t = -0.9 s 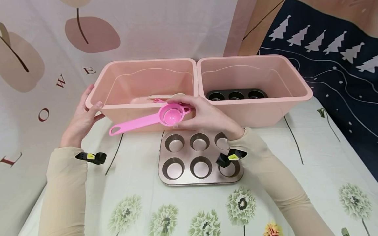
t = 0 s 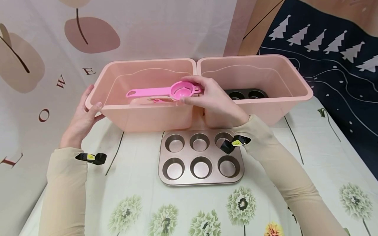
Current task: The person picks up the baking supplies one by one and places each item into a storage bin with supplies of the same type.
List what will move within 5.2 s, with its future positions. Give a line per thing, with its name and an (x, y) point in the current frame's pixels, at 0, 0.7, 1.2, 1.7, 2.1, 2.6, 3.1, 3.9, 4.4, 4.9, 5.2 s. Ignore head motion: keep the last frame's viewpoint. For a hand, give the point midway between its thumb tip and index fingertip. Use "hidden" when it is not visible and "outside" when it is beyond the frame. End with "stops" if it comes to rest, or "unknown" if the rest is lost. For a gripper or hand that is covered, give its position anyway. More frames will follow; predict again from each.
rose-gold six-cup muffin tin: (200, 156) (200, 156) (200, 156) (200, 156) (200, 156) (200, 156) (200, 156) (201, 155) (203, 154) (207, 152) (213, 155)
left hand: (92, 94) (93, 94) (92, 101) (104, 120) (110, 132) (129, 138) (150, 145) (159, 152) (163, 146) (166, 141) (171, 143)
right hand: (176, 89) (177, 90) (193, 95) (224, 96) (250, 96) (278, 92) (294, 86) (296, 81) stops

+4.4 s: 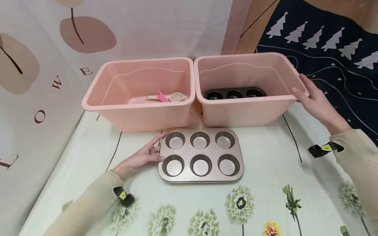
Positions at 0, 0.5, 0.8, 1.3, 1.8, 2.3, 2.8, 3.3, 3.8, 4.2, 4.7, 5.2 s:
rose-gold six-cup muffin tin: (201, 153) (205, 151) (210, 155) (222, 163) (234, 157) (237, 142) (234, 116) (234, 102) (237, 77) (240, 72) (236, 75) (230, 82)
left hand: (161, 146) (164, 141) (169, 143) (179, 146) (184, 139) (180, 126) (172, 103) (173, 87) (180, 65) (192, 58) (198, 57) (200, 65)

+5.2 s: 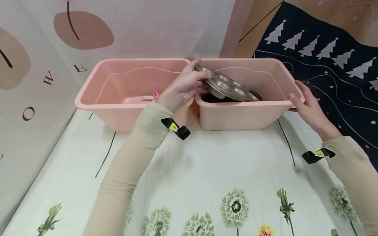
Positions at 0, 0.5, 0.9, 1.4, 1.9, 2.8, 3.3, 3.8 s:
rose-gold six-cup muffin tin: (230, 85) (227, 89) (229, 90) (234, 91) (232, 101) stops
left hand: (200, 67) (204, 68) (205, 69) (210, 72) (216, 70) (192, 98) (182, 126) (164, 141)
right hand: (289, 87) (289, 87) (289, 87) (289, 87) (289, 88) (301, 98) (295, 106) (286, 116)

